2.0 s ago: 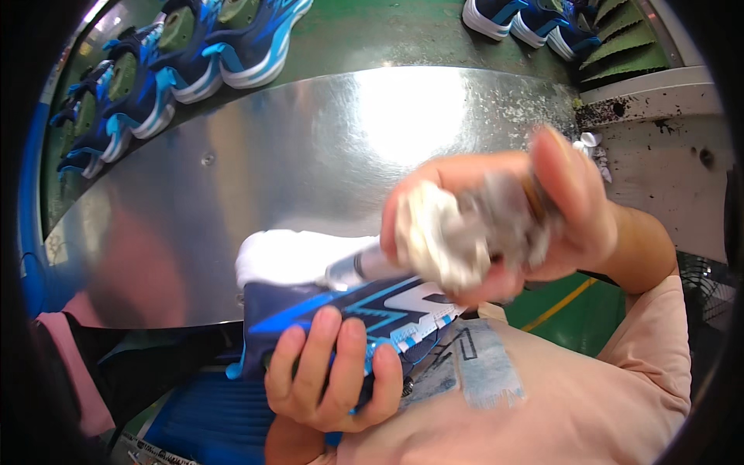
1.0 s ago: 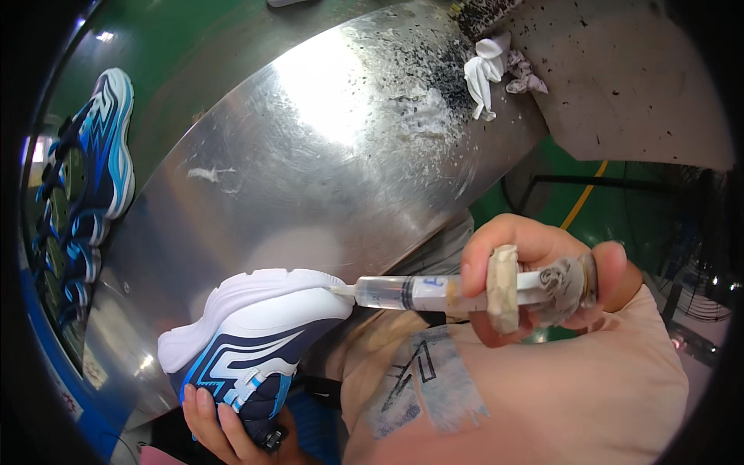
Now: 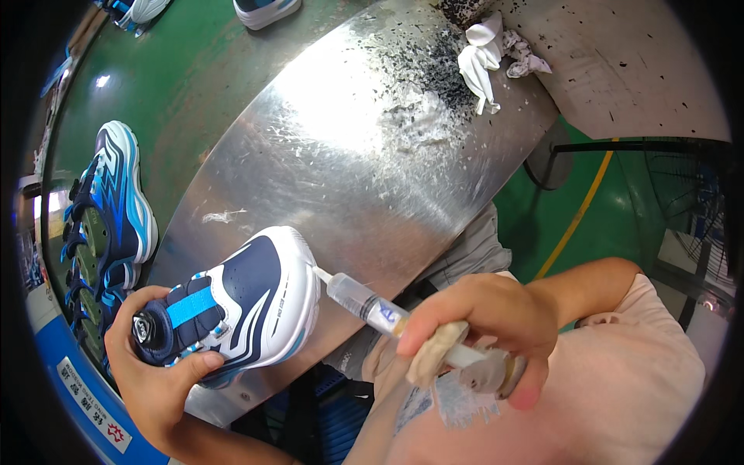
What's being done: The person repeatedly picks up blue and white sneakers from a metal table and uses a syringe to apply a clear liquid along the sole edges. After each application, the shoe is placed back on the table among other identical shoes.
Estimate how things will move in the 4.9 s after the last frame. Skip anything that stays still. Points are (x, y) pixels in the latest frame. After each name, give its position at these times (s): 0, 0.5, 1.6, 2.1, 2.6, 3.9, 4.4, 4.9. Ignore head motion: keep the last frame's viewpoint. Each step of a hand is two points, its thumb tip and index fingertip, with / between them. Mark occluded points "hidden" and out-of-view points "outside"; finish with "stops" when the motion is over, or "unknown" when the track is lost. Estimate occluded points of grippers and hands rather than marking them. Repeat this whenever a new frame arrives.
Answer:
clear syringe with taped grip: (413, 334) (356, 188) (444, 170) (471, 225) (455, 283) (444, 144) (535, 64) (471, 163)
blue and white sneaker: (232, 312) (240, 294) (259, 261) (254, 268) (258, 273) (209, 6) stops
blue and white sneaker: (116, 198) (116, 198) (116, 198) (116, 198) (116, 198) (117, 186) (222, 320) (256, 340)
left hand: (223, 358)/(166, 295) (182, 341)/(172, 329) (183, 231)/(177, 244) (172, 266)/(169, 259) (172, 270)/(171, 264) (119, 203)/(96, 216) (302, 408)/(230, 387) (310, 382)/(297, 375)
right hand: (562, 420)/(393, 309) (357, 288)/(335, 125) (449, 268)/(427, 154) (585, 135)/(433, 224) (593, 305)/(420, 276) (463, 228)/(433, 136) (575, 47)/(517, 65) (481, 185)/(452, 141)

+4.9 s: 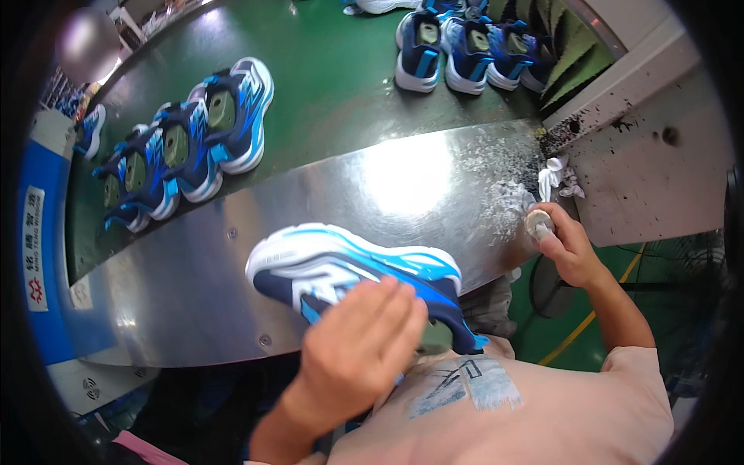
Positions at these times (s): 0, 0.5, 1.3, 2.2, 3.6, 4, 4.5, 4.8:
clear syringe with taped grip: (537, 221) (249, 269) (330, 294) (515, 305) (526, 308) (500, 246) (380, 310) (462, 309)
blue and white sneaker: (355, 285) (365, 312) (353, 311) (372, 312) (492, 268) (428, 281) (358, 347) (371, 354)
left hand: (398, 330)/(416, 305) (417, 369)/(424, 349) (405, 377)/(411, 351) (399, 361)/(399, 344) (452, 235)/(414, 214) (458, 324)/(466, 260) (383, 388)/(387, 382) (385, 387)/(377, 394)
right hand: (543, 229)/(528, 210) (256, 99)/(250, 264) (367, 268)/(349, 276) (600, 280)/(489, 306) (565, 348)/(512, 295) (535, 222)/(496, 239) (445, 201)/(391, 303) (570, 265)/(462, 310)

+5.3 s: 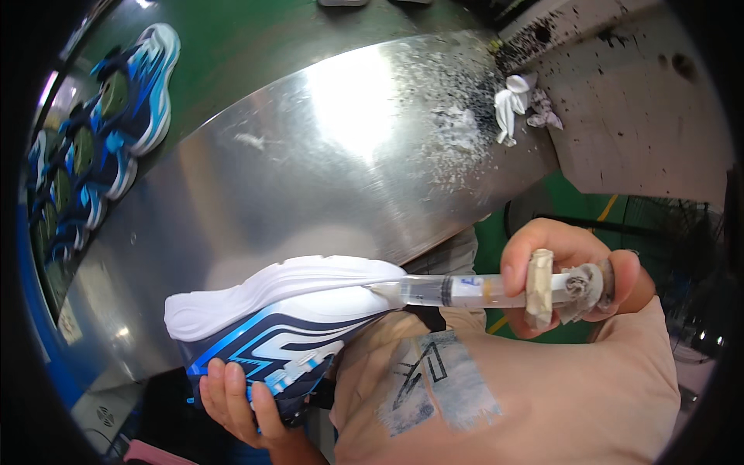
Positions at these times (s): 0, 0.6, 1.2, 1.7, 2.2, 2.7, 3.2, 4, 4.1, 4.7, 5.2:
clear syringe with taped grip: (500, 291) (483, 261) (463, 262) (509, 156) (479, 145) (539, 106) (496, 194) (109, 293) (107, 294) (164, 330) (298, 368)
blue and white sneaker: (279, 331) (276, 276) (246, 214) outside outside stops
blue and white sneaker: (137, 91) (137, 91) (137, 91) (137, 91) (138, 80) (206, 249) (241, 299) (234, 302) (233, 301) (226, 306) (238, 313)
left hand: (293, 374)/(252, 381) (270, 320)/(208, 288) (215, 240)/(176, 167) outside (141, 97)/(110, 103) (271, 362)/(145, 292) (287, 363)/(273, 335) (290, 395)/(287, 364) (286, 396)/(282, 364) (289, 391)/(292, 369) (289, 372)/(291, 361)
right hand: (664, 260)/(470, 278) (603, 341)/(451, 258) (531, 369)/(460, 254) (549, 248)/(501, 153) (483, 192)/(470, 135) (568, 92)/(530, 105) (496, 223)/(489, 173) unknown

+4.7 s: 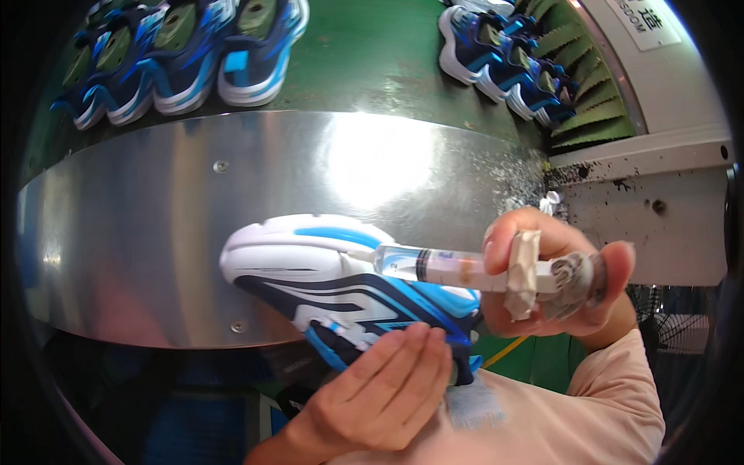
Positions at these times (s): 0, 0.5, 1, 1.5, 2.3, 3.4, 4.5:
clear syringe with taped grip: (482, 271) (526, 316) (540, 298) (537, 277) (545, 312) (512, 313) (567, 299)
blue and white sneaker: (349, 291) (373, 297) (411, 293) (453, 253) (490, 283) (372, 342) (433, 302)
left hand: (426, 377)/(431, 356) (411, 364)/(422, 351) (425, 363)/(421, 322) (448, 305)/(456, 219) (511, 244)/(485, 213) (405, 389)/(423, 394) (428, 340)/(448, 322)
right hand: (660, 243)/(454, 255) (615, 314)/(489, 309) (602, 281)/(510, 303) (569, 280)/(509, 278) (569, 353)/(530, 308) (624, 266)/(481, 300) (617, 307)/(537, 299)

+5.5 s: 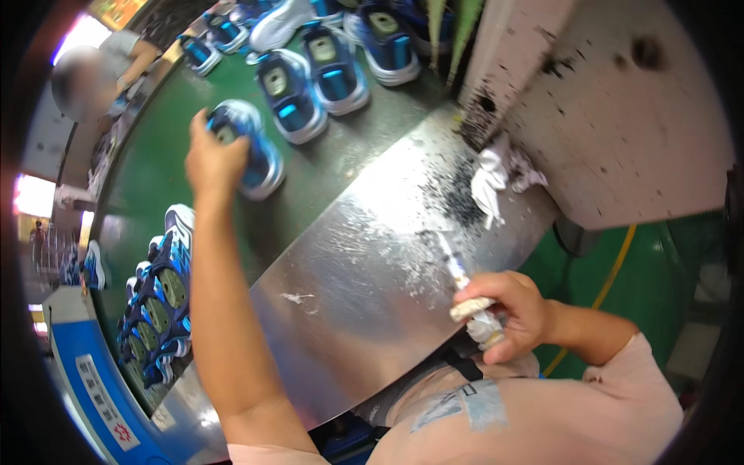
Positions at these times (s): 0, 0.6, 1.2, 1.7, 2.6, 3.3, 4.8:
clear syringe with taped grip: (467, 293) (460, 251) (505, 197) (483, 285) (222, 408) (286, 424) (442, 349)
blue and white sneaker: (246, 149) (259, 130) stops
blue and white sneaker: (174, 262) (174, 259) (274, 376) (315, 392) (327, 390) (313, 393) (348, 362)
left hand: (242, 138)/(200, 114) (173, 268)/(148, 262) (326, 437)/(269, 415) (348, 422)/(337, 407) (367, 448)/(358, 426) (361, 447)/(362, 429) (353, 395)/(327, 352)
right hand: (483, 367)/(459, 293) (463, 290)/(452, 241) (537, 169)/(511, 202) (485, 313)/(477, 271) (151, 372)/(223, 403) outside/(298, 398) (509, 327)/(421, 351)

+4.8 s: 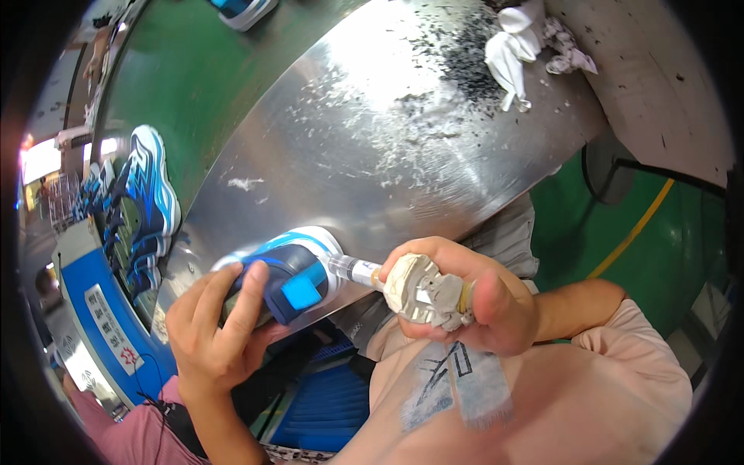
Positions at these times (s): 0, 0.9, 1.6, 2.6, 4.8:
clear syringe with taped grip: (395, 282) (376, 385) (216, 363) (380, 389) (473, 150)
blue and white sneaker: (279, 277) (304, 308) (304, 341) (309, 330) (205, 13)
left hand: (288, 321)/(251, 261) (241, 258)/(217, 233) (313, 382)/(306, 390) (315, 367)/(283, 377) (145, 199)/(121, 216)
right hand: (510, 274)/(376, 275) (413, 443)/(369, 353) (141, 331)/(236, 344) outside/(391, 346) (538, 260)/(470, 140)

